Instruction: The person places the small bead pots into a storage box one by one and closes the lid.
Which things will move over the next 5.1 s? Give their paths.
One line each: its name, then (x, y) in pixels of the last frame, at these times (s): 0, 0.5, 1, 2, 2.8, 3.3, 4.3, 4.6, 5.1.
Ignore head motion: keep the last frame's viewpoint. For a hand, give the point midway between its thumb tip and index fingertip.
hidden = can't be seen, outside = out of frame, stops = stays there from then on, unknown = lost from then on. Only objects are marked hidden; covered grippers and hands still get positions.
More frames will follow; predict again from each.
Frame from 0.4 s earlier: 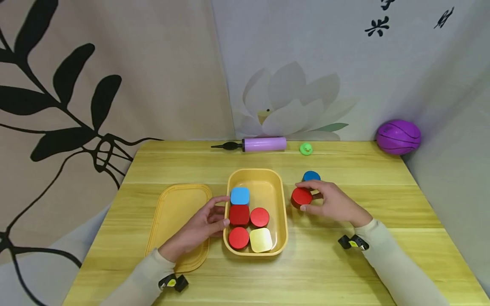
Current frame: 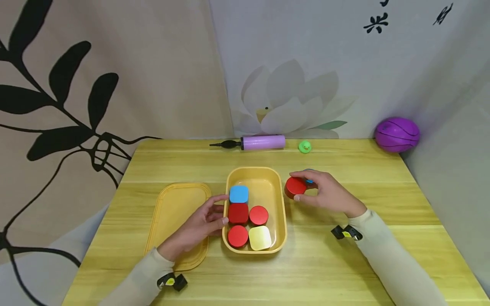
red round bead pot: (296, 187) (273, 179) (258, 189) (258, 197) stops
right hand: (287, 187) (266, 178) (250, 189) (250, 195) (263, 178) (291, 167) (303, 176) (303, 174) (296, 170)

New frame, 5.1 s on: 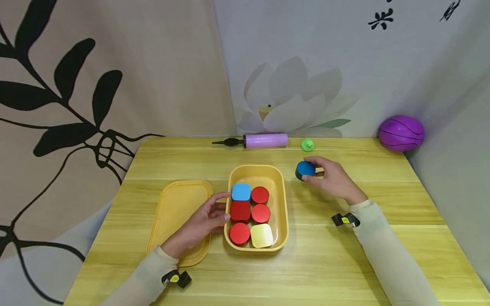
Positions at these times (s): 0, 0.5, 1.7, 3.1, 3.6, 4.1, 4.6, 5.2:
blue round bead pot: (305, 171) (290, 165) (254, 176) stops
left hand: (226, 204) (226, 203) (226, 204) (228, 204) (204, 203) (175, 212) (148, 215) (147, 216)
right hand: (299, 168) (283, 164) (248, 178) (252, 178) (226, 188) (203, 197) (189, 217) (196, 217)

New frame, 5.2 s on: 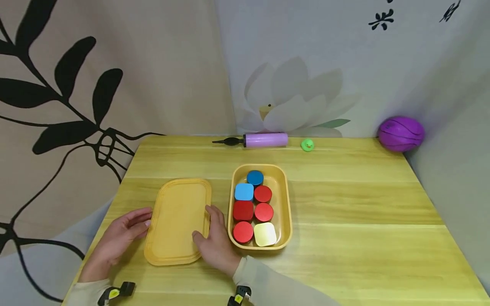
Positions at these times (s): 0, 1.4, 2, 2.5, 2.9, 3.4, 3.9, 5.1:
yellow storage box lid: (179, 221) (175, 208) (209, 194) (238, 192) (250, 169) (256, 180) (253, 193) (259, 204)
left hand: (147, 215) (141, 209) (171, 200) (198, 197) (210, 189) (210, 178) (209, 173) (230, 177)
right hand: (196, 216) (201, 204) (238, 186) (267, 166) (283, 158) (287, 175) (286, 191) (283, 209)

